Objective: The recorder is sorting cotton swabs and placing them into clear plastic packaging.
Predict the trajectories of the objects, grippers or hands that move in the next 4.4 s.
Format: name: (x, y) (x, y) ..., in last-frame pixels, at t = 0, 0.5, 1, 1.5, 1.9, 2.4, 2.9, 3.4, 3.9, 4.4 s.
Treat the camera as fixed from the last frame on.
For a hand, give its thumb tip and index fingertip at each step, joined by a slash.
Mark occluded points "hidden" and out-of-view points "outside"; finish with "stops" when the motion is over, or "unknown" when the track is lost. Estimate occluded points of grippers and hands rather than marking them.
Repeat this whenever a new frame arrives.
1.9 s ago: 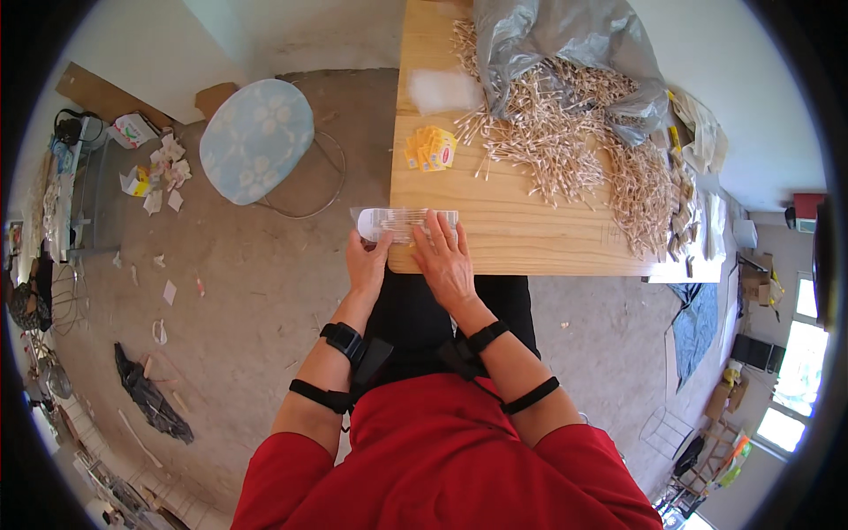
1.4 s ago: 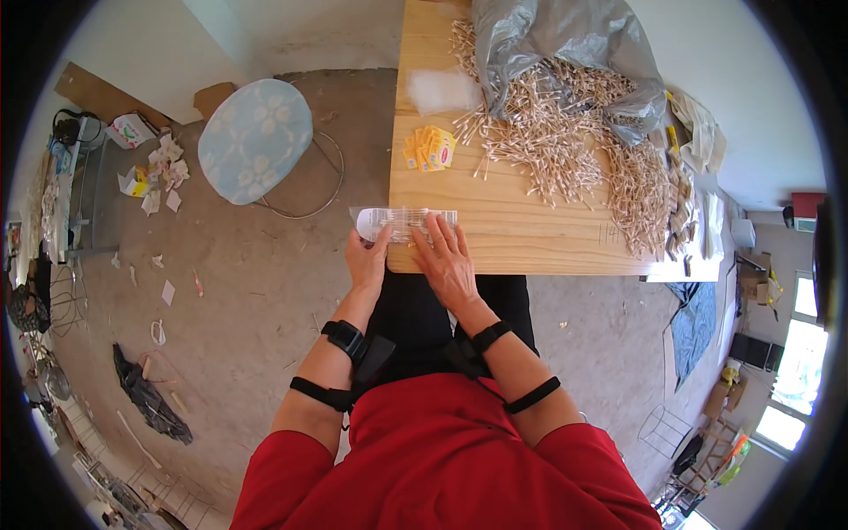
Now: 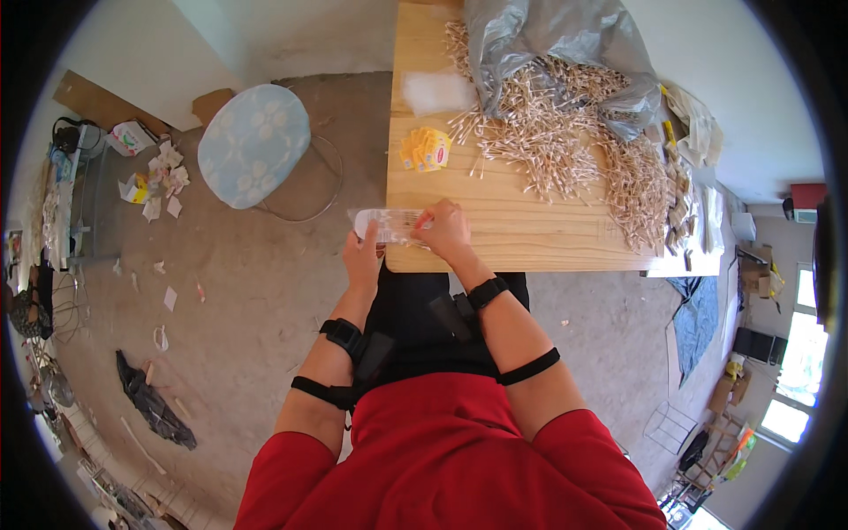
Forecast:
right hand: (413, 235)/(420, 228) (431, 227)/(438, 212) (427, 226)/(430, 195) (420, 233)/(423, 227) (450, 243)/(450, 238) (452, 244)/(451, 240) (427, 245)/(424, 237) (431, 250)/(433, 239) (450, 225)/(455, 204) (419, 223)/(417, 202)

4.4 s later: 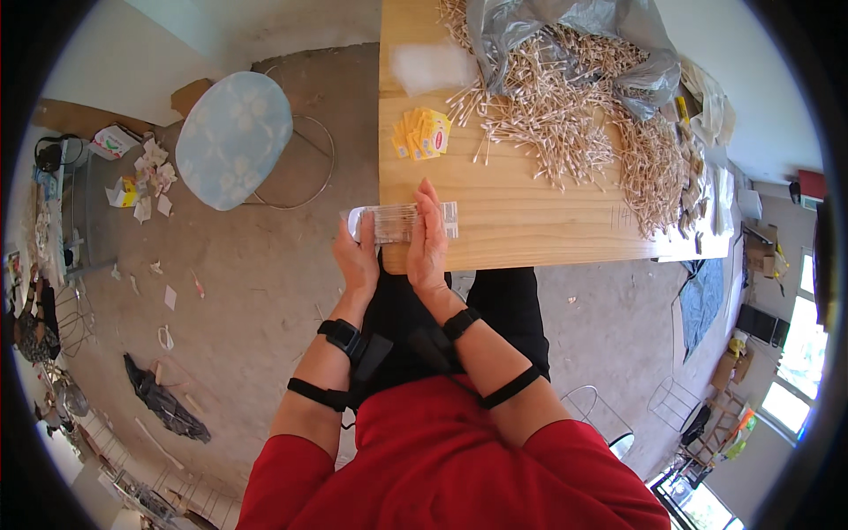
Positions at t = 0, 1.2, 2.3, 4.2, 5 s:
small yellow label card: hidden hidden hidden (430, 141) (410, 232)
left hand: (369, 214)/(365, 218) (361, 208)/(365, 214) (358, 220)/(374, 222) (338, 223)/(333, 213) (400, 237)/(401, 227)
right hand: (419, 216)/(415, 193) (427, 211)/(430, 188) (441, 231)/(439, 211) (423, 178)/(436, 157) (419, 227)/(424, 222)

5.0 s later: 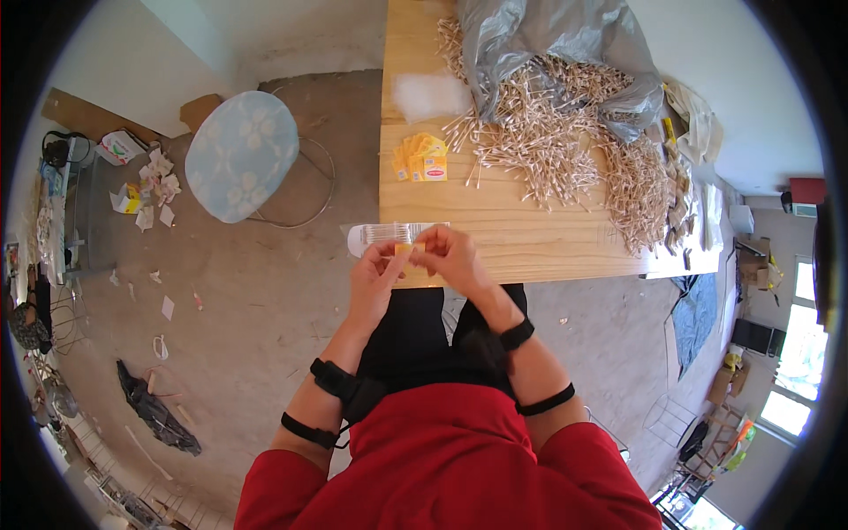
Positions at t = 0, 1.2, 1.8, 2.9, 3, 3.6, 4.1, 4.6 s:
small yellow label card: (407, 249) (415, 237) (397, 240) (390, 242) stops
left hand: (398, 253)/(399, 244) (365, 240)/(366, 249) stops
right hand: (416, 245)/(420, 240) (422, 236)/(427, 230) (402, 230)/(412, 226) (428, 217)/(420, 235) (425, 219)/(419, 238) (426, 213)/(420, 238) (419, 216)/(415, 241) (416, 218)/(411, 242)

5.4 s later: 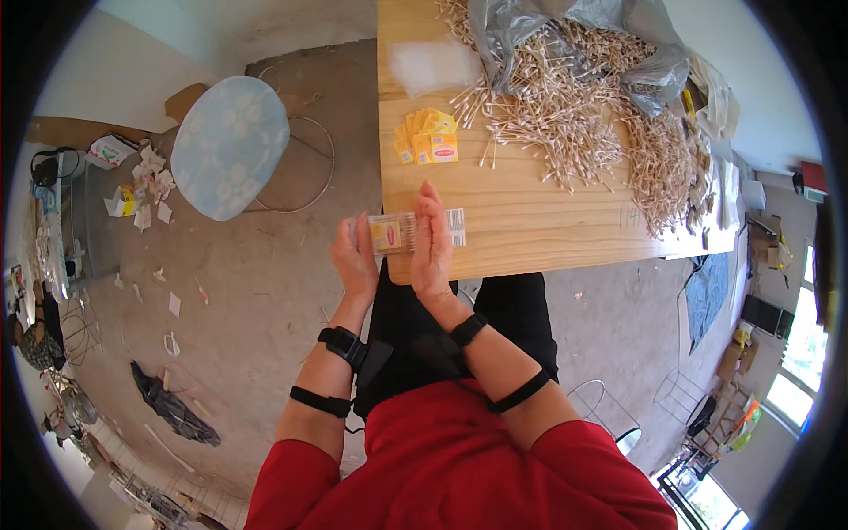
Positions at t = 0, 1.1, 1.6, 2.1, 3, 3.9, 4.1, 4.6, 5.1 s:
left hand: (364, 217)/(364, 226) (463, 296)/(469, 279) (484, 271)/(494, 251) (487, 240)/(496, 221) (483, 244)/(485, 239) (481, 250)/(490, 215) stops
right hand: (423, 216)/(418, 196) (484, 143)/(497, 145) (517, 219)/(517, 219) (545, 203)/(546, 201) (520, 206)/(523, 205) (526, 203)/(533, 200) (523, 189)/(531, 191) (517, 220)/(521, 218) (514, 186)/(516, 179)

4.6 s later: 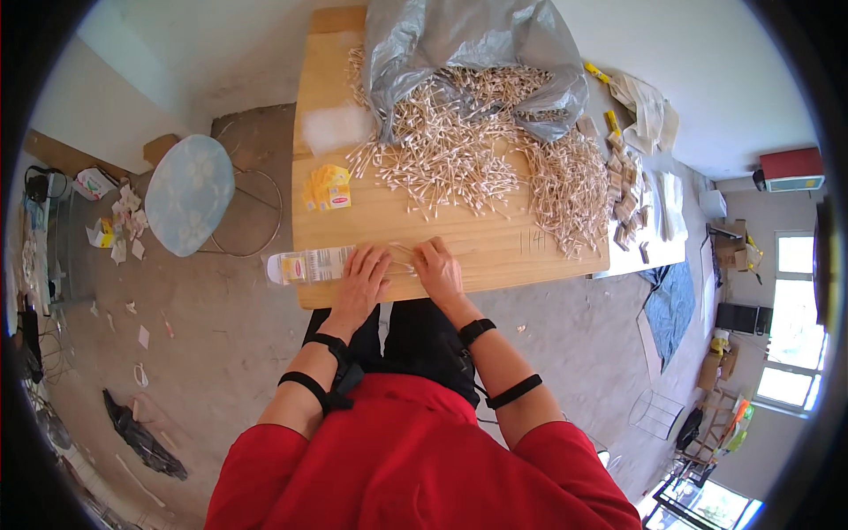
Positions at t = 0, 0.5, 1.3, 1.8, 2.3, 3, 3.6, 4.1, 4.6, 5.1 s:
right hand: (415, 255)/(419, 253) (413, 225)/(416, 219) (417, 245)/(419, 243) (407, 230)/(415, 228) (429, 232)/(436, 231) (411, 239)/(415, 236) (401, 244)/(404, 238) (411, 228)/(415, 225) (559, 198)/(554, 199) (409, 250)/(413, 247)

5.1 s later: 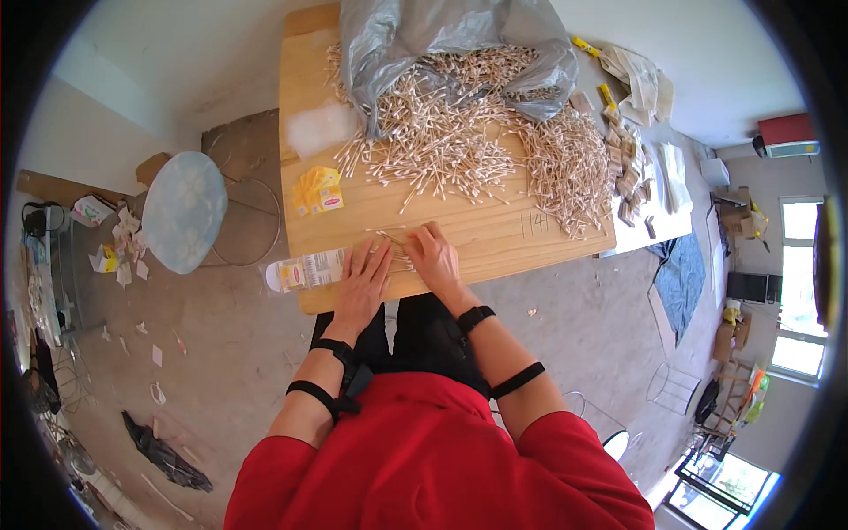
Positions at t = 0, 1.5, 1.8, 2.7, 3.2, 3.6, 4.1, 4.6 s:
small bunch of cotton swabs: (399, 256) (401, 258) (401, 260) (394, 252) (396, 255) (394, 255) (396, 251) (358, 259)
left hand: (386, 280)/(390, 249) (386, 280)/(390, 249) (385, 282)/(389, 251) (374, 247)/(359, 215) (374, 239)/(359, 207) (388, 248)/(365, 217) (390, 242)/(374, 215) (352, 253)/(333, 227)
right hand: (408, 244)/(413, 240) (407, 226)/(412, 224) (412, 214)/(420, 217) (420, 262)/(431, 233) (437, 261)/(442, 237) (413, 246)/(415, 223) (412, 242)/(410, 222) (374, 250)/(369, 228)

